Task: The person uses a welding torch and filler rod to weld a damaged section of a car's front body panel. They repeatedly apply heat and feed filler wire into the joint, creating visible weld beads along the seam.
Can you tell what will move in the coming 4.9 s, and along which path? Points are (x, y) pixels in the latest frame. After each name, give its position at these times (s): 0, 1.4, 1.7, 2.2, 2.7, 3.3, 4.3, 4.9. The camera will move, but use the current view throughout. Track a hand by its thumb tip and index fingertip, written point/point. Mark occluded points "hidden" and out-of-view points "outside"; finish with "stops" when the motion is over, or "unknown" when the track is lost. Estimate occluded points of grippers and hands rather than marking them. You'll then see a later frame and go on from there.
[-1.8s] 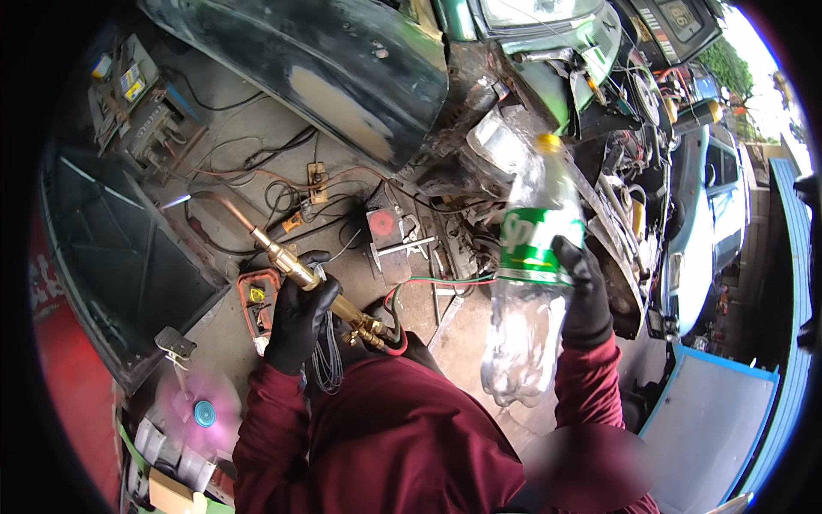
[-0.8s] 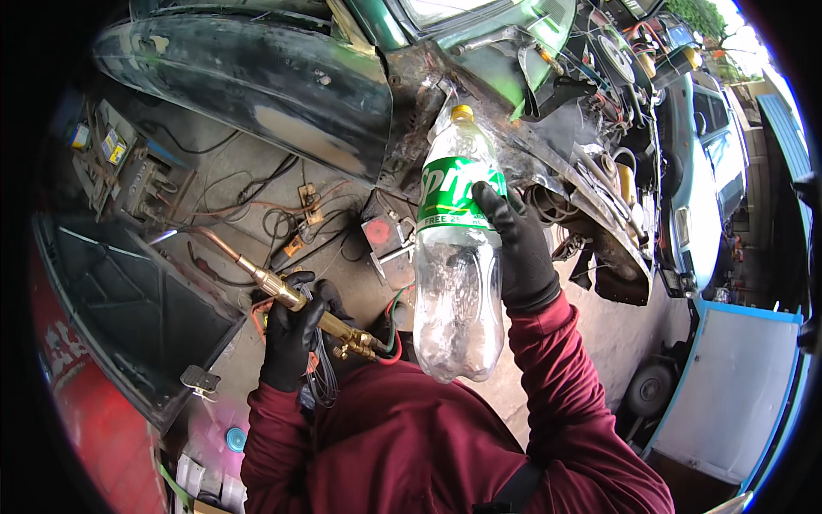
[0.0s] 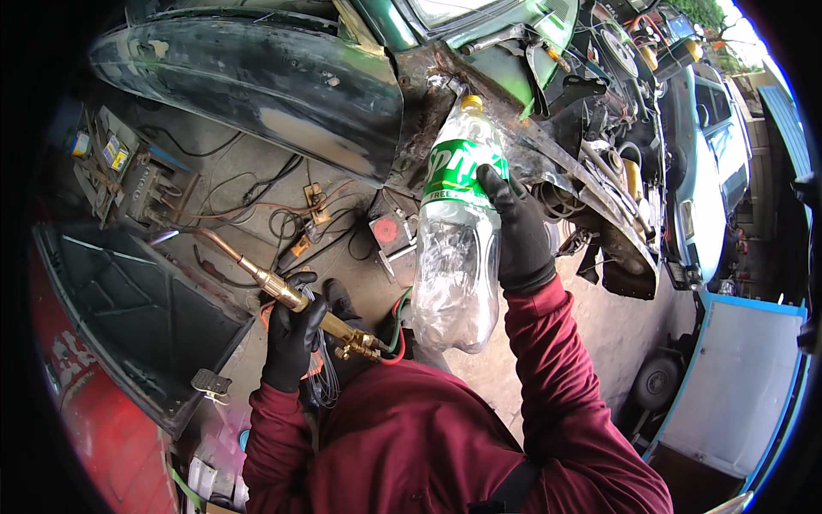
clear plastic Sprite bottle: (461, 225) (459, 292) (456, 299) (469, 289) (458, 237) (442, 224) (514, 243) (704, 201)
brass welding torch: (285, 294) (356, 315) (362, 314) (356, 313) (343, 301) (330, 292) (336, 307) (391, 325)
coil of filler wire: (324, 364) (387, 345) (389, 342) (382, 348) (378, 352) (359, 351) (378, 376) (428, 388)
left hand: (316, 305)/(311, 282) (378, 314)/(365, 300) (389, 316)/(378, 300) (386, 321)/(374, 301) (377, 312)/(364, 290) (360, 299)/(352, 286) (365, 312)/(355, 295) (416, 330)/(405, 310)
right hand: (466, 206)/(476, 167) (458, 312)/(475, 260) (457, 307)/(466, 266) (476, 275)/(473, 261) (479, 211)/(467, 198) (474, 187)/(456, 175) (539, 255)/(530, 201) (692, 216)/(716, 198)

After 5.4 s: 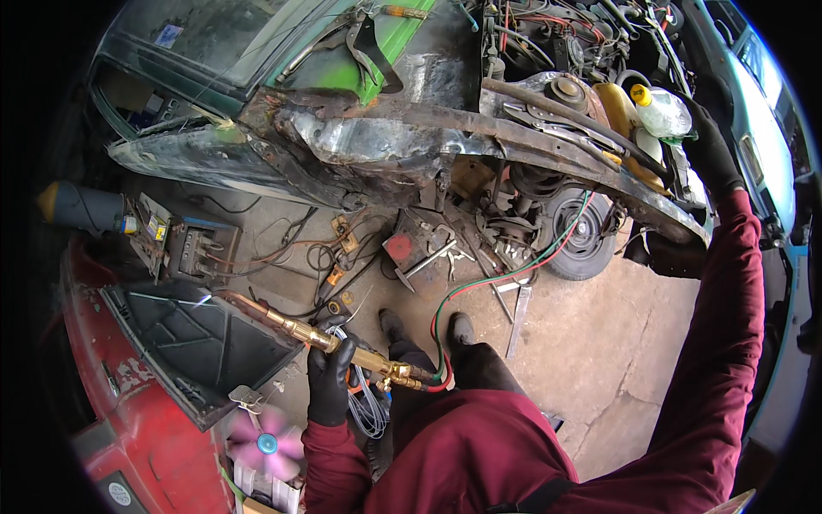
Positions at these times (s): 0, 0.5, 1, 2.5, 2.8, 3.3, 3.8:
brass welding torch: (321, 341) (322, 327) (325, 324) (300, 292) (294, 293) (308, 314) (329, 318)
coil of filler wire: (362, 396) (361, 383) (365, 380) (318, 352) (310, 348) (323, 362) (353, 357)
left hand: (346, 342)/(340, 321) (349, 329)/(342, 309) (352, 325)/(344, 304) (322, 300)/(321, 283) (313, 299)/(315, 286) (324, 317)/(323, 304) (351, 321)/(347, 311)
right hand: (682, 133)/(677, 96) (691, 114)/(664, 76) (686, 101)/(654, 75) (476, 56)/(484, 29) outside (442, 309)/(443, 300) (439, 292)/(441, 268)

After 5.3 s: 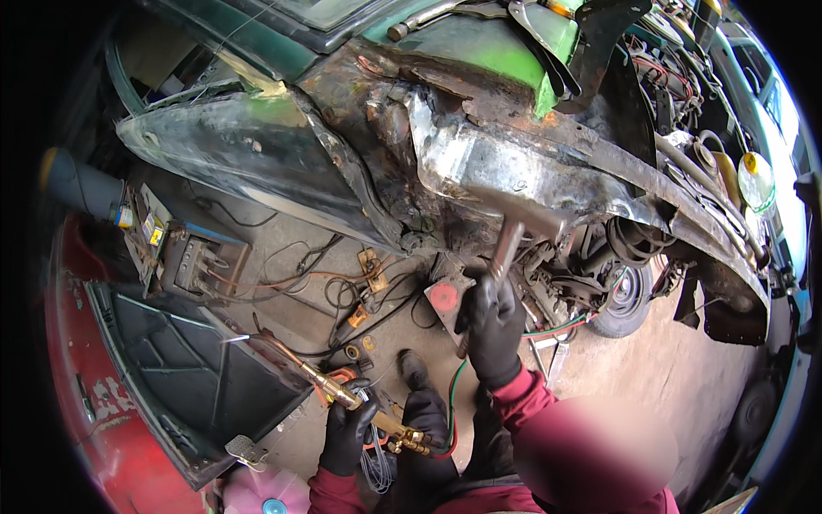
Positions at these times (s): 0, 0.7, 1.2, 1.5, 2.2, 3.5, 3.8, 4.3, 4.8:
brass welding torch: (340, 393) (330, 378) (326, 376) (329, 378) (331, 378) (347, 405) (355, 397) (360, 398) (391, 404)
coil of filler wire: (376, 452) (357, 443) (355, 443) (355, 445) (357, 443) (383, 474) (392, 467) (397, 464) (432, 467)
steel-handled hammer: (506, 249) (469, 189) (470, 193) (462, 192) (470, 195) (689, 118) (596, 67) (612, 83) (635, 108)
left hand: (371, 407)/(369, 390) (355, 388)/(353, 374) (353, 388)/(353, 380) (353, 387)/(351, 375) (355, 387)/(352, 370) (370, 412)/(367, 391) (382, 406)/(378, 398) (391, 404)/(384, 382) (434, 412)/(419, 382)
right hand: (480, 281)/(467, 276) (444, 216)/(404, 220) (444, 214)/(400, 223) (435, 211)/(395, 222) (442, 218)/(404, 229) (718, 155)/(719, 135) (604, 74)/(598, 62) (549, 100)/(541, 85) (653, 152)/(639, 96)

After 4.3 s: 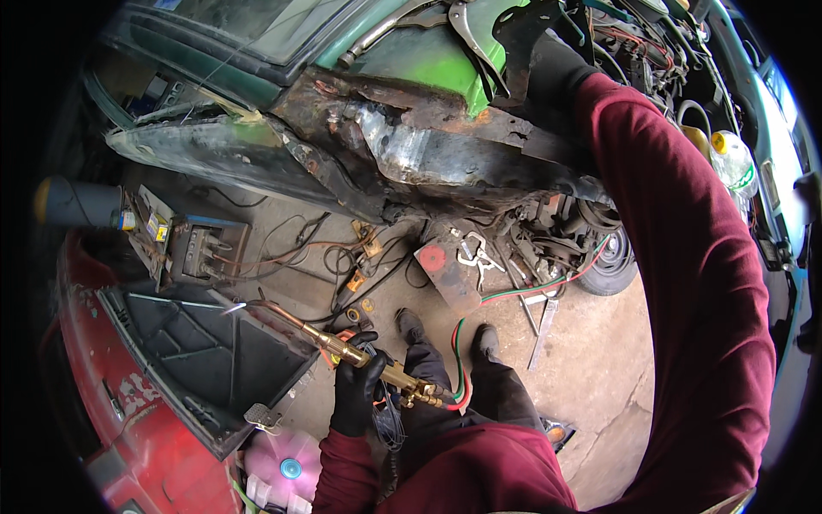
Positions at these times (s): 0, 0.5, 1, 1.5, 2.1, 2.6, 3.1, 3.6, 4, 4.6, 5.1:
brass welding torch: (353, 355) (375, 357) (432, 347) (481, 317) (466, 277) (468, 263) (473, 258) stops
coil of filler wire: (387, 411) (412, 411) (464, 424) (386, 372) (305, 264) (309, 225) (319, 214) stops
steel-handled hammer: (580, 79) (607, 133) stops
left hand: (378, 359)/(373, 340) (410, 363)/(398, 338) (478, 361)/(466, 331) (408, 326)/(408, 301) (321, 249)/(320, 202) (329, 216)/(332, 178) (338, 209)/(343, 166) stops
right hand: (511, 79)/(504, 63) (595, 136)/(576, 86) (522, 420)/(508, 379) (517, 420)/(494, 376) (503, 371)/(489, 328) (508, 352)/(493, 315) (531, 341)/(495, 318) (520, 337)/(500, 312) (513, 345)/(501, 309) (517, 347)/(504, 309) (517, 347)/(508, 307)

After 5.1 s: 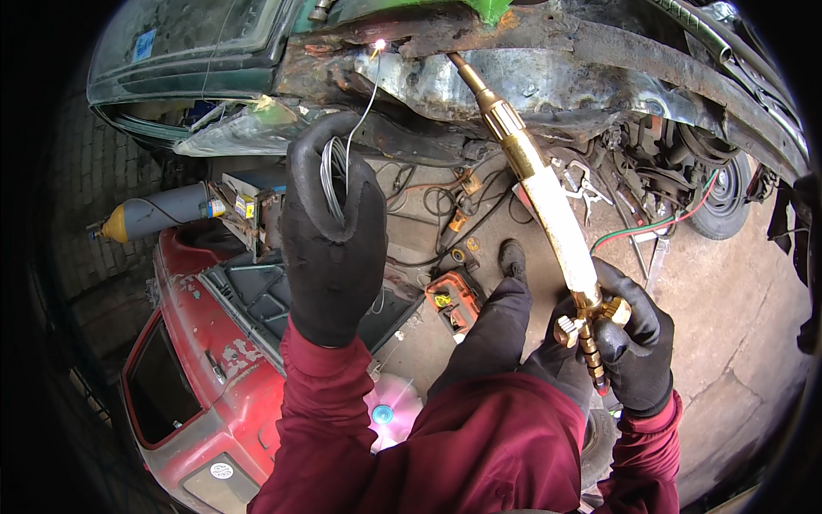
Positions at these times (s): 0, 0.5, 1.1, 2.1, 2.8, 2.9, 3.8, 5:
brass welding torch: (546, 200) (547, 201) (546, 201) (546, 199) (547, 203) (547, 204) (586, 278) (562, 301)
coil of filler wire: (334, 181) (336, 181) (336, 181) (337, 179) (338, 181) (338, 182) (451, 353) (401, 298)
left hand: (361, 175)/(356, 130) (363, 170)/(356, 128) (364, 171)/(358, 128) (362, 169)/(358, 127) (363, 169)/(358, 130) (364, 170)/(360, 131) (462, 314)/(458, 287) (420, 300)/(423, 253)
right hand: (595, 325)/(593, 266) (603, 324)/(591, 270) (605, 322)/(588, 269) (607, 322)/(589, 270) (606, 328)/(591, 269) (606, 331)/(592, 271) (613, 385)/(610, 344) (529, 441)/(556, 389)

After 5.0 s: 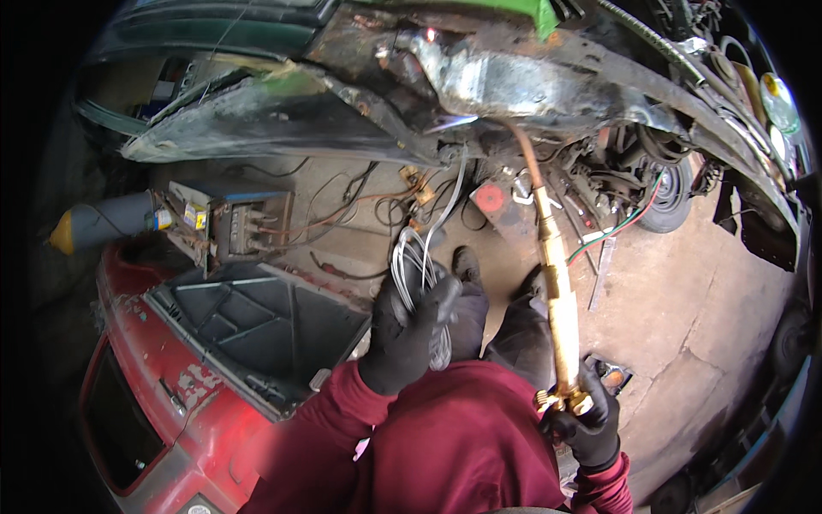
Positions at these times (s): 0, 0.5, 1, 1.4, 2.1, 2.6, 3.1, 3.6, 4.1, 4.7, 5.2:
brass welding torch: (557, 283) (439, 313) (412, 325) (405, 321) (356, 301) (340, 305) (337, 301) (337, 295) (347, 297) (379, 306) (423, 328)
coil of filler wire: (416, 289) (451, 361) (438, 361) (427, 358) (368, 336) (352, 337) (347, 334) (351, 328) (355, 329) (399, 343) (448, 366)
steel-handled hammer: (646, 32) (646, 32) (590, 4) (624, 44) (687, 159) (484, 175) (470, 135) (458, 128) (470, 148) (681, 37) outside
left hand: (442, 287)/(433, 243) (427, 314)/(446, 306) (403, 327)/(425, 325) (400, 321)/(408, 321) (343, 298)/(362, 298) (324, 297)/(345, 307) (324, 298)/(330, 295) (325, 290)/(344, 303) (328, 292)/(349, 302) (374, 305)/(383, 311) (423, 326)/(425, 317)
right hand: (551, 415)/(564, 363) (532, 399)/(520, 342) (625, 4)/outside outside (651, 179)/(652, 149) (469, 181)/(477, 167) (437, 138)/(441, 141) (431, 132)/(435, 134) (444, 158)/(454, 161) (714, 62)/(708, 37) outside

